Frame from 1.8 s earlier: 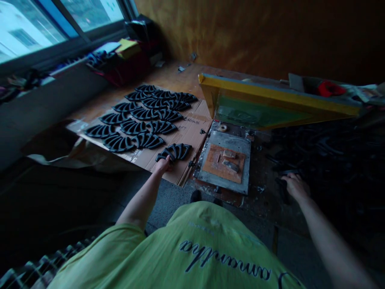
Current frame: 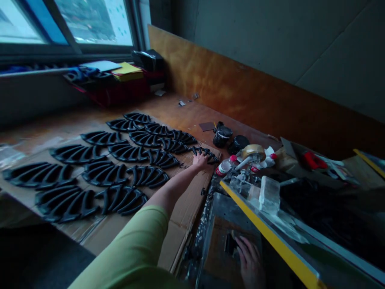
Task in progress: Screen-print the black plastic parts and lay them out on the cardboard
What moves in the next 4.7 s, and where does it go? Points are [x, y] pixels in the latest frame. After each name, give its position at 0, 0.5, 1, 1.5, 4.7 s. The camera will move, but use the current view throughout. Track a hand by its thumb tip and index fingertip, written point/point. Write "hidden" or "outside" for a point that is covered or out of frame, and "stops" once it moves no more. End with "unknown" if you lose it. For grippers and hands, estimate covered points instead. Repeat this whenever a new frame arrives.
yellow-edged screen printing frame: [307, 241] [307, 241] outside hidden [298, 209]
nested bunch of black plastic parts: [203, 154] [206, 148] [222, 180] stops
curved black plastic part: [232, 243] [238, 250] [245, 257] [246, 262] [193, 283]
left hand: [211, 166]/[207, 159] [212, 159]/[210, 151] unknown

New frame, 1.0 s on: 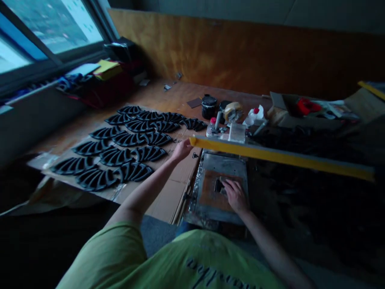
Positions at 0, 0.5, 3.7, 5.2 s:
yellow-edged screen printing frame: [278, 165] [370, 233] [252, 138] [224, 190]
curved black plastic part: [221, 185] [228, 194] [176, 201] [176, 201]
right hand: [228, 189]/[221, 183] [218, 202]/[215, 193] [234, 191]/[228, 186] [228, 196]/[223, 195]

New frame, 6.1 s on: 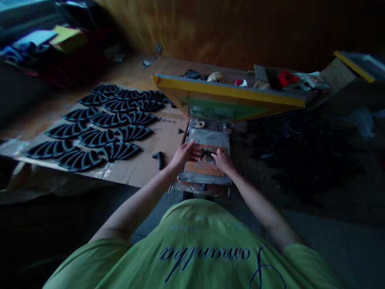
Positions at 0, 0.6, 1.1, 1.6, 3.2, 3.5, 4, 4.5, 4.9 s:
yellow-edged screen printing frame: [223, 99] [223, 99] [223, 99] [206, 156] [220, 118] [225, 98] [225, 98] [225, 98] [218, 121]
curved black plastic part: [208, 153] [150, 162] [154, 162] stops
curved black plastic part: hidden [247, 143] [214, 155] hidden [209, 156] [209, 151] [140, 166] [147, 165] [147, 165]
curved black plastic part: hidden hidden hidden hidden hidden hidden [253, 150] [219, 153] [208, 156]
left hand: [195, 137]/[199, 143] [156, 161]/[154, 169] [163, 122]/[169, 127] [176, 140]/[183, 142] [171, 108]/[181, 112] [196, 141]/[200, 148] [150, 161]/[154, 168] [161, 130]/[165, 137] [166, 109]/[181, 114]
right hand: [211, 156]/[213, 156] [239, 144]/[240, 147] [216, 152]/[216, 150] [235, 143]/[230, 145] unknown

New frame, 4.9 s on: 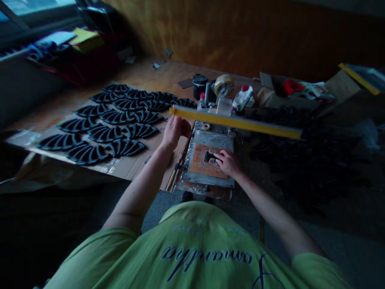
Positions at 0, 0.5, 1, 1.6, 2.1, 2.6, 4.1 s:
yellow-edged screen printing frame: [229, 122] [211, 156] [211, 156] [220, 142] [236, 100] [236, 100] hidden
small ink squeegee: [224, 107] [210, 141] [214, 139] [214, 139] hidden hidden [215, 137]
curved black plastic part: [212, 157] hidden hidden hidden [209, 156] [142, 169] [148, 164]
left hand: [178, 109]/[190, 115] [190, 158]/[187, 152] [190, 156]/[189, 153] [178, 123]/[189, 129] [210, 155]/[212, 164] [151, 162]/[153, 169] unknown
right hand: [221, 157]/[218, 154] [214, 147]/[213, 144] [216, 159]/[211, 159] [251, 123]/[250, 123] [210, 159]/[211, 159] [262, 152]/[258, 156] [226, 139]/[229, 128]

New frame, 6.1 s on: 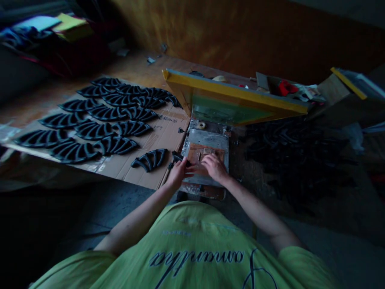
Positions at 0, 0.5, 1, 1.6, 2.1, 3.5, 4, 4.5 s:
yellow-edged screen printing frame: [227, 100] [227, 100] [227, 100] [227, 100] [227, 100] [224, 107] [205, 156] hidden
curved black plastic part: [178, 158] [132, 170] hidden hidden hidden hidden hidden hidden
nested bunch of black plastic parts: hidden hidden [147, 160] [147, 158] [153, 118] hidden [173, 113] [173, 113]
curved black plastic part: hidden [250, 155] [227, 152] [203, 156] [203, 157] [205, 157] hidden hidden
left hand: [185, 157]/[188, 162] [142, 166]/[149, 174] [160, 165]/[152, 160] [162, 164]/[155, 160] [167, 127]/[162, 122] [176, 98]/[180, 109] [184, 151]/[180, 144] unknown
right hand: [206, 161]/[205, 162] [250, 160]/[247, 159] [221, 156]/[225, 150] [207, 157]/[206, 155] [208, 157]/[205, 154] [199, 171]/[198, 160] [223, 138]/[228, 128] [211, 160]/[207, 161]

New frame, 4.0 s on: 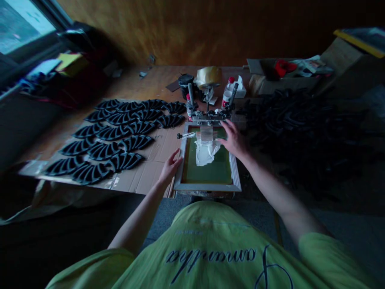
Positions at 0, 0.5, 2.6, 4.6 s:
yellow-edged screen printing frame: [208, 157] hidden [220, 98] [213, 155]
right hand: [220, 137]/[223, 125] [212, 161]/[209, 163] [254, 147]/[251, 148] [223, 124]/[224, 115]

